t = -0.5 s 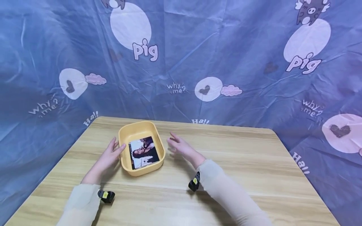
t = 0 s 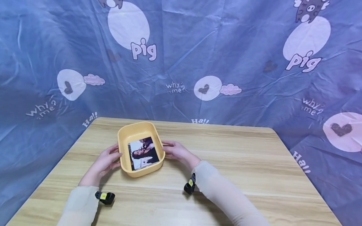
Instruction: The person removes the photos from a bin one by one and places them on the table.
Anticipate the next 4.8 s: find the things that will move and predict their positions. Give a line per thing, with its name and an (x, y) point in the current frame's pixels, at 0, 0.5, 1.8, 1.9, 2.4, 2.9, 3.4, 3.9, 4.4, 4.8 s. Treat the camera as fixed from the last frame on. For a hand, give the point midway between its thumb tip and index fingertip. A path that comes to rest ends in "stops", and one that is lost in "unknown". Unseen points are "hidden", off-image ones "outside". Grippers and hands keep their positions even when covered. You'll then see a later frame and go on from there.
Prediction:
yellow plastic bin: (141, 149) (152, 150) (187, 156) stops
color photo of a dark-haired woman on a white background: (144, 153) (154, 154) (188, 161) (188, 161) (187, 161) (186, 159) (180, 160) stops
left hand: (121, 150) (133, 150) (169, 152) (169, 152) unknown
right hand: (164, 146) (174, 149) (209, 145) (203, 143) (193, 152) (192, 155) stops

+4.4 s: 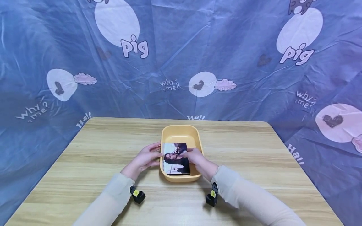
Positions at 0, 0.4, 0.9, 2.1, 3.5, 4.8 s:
color photo of a dark-haired woman on a white background: (176, 158) (176, 158) (176, 156) (177, 154) (209, 125) (210, 133)
right hand: (188, 155) (187, 153) (188, 152) (188, 151) (222, 127) (222, 133)

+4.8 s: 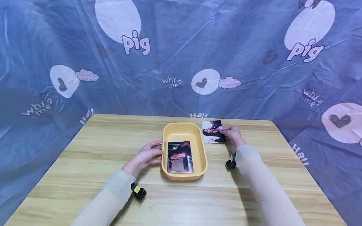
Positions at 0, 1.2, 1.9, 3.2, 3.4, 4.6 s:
dark reddish color portrait photo: (180, 157) (180, 157) (181, 157) (179, 155) (179, 155) (210, 129)
right hand: (225, 132) (205, 134) (192, 150) (189, 150) (190, 151) (223, 127)

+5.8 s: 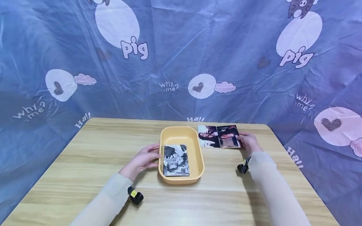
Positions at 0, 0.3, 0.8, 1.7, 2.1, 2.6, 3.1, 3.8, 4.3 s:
light black-and-white photo: (176, 160) (176, 160) (176, 160) (176, 160) (176, 160) (174, 159) (175, 158) (175, 156) (176, 147)
right hand: (242, 136) (242, 135) (229, 127) (188, 151) (187, 157) (186, 158) (186, 156) (185, 154) (191, 145)

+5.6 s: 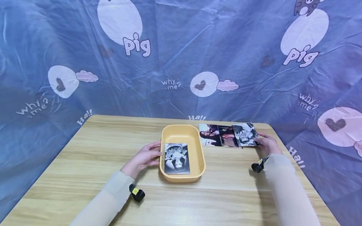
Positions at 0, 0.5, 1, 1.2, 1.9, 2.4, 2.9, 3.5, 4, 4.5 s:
right hand: (260, 138) (262, 143) (262, 139) (258, 132) (219, 126) (192, 143) (188, 153) (187, 155) (187, 152) (185, 151)

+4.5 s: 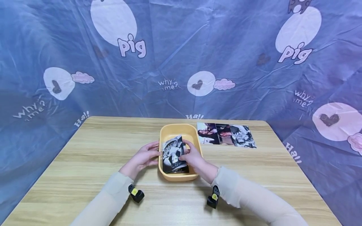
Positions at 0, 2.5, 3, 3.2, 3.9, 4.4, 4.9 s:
dark black-and-white portrait photo: (174, 154) (260, 138) stops
right hand: (184, 151) (284, 143) (274, 132) (262, 125) (209, 128) (187, 151) (186, 152)

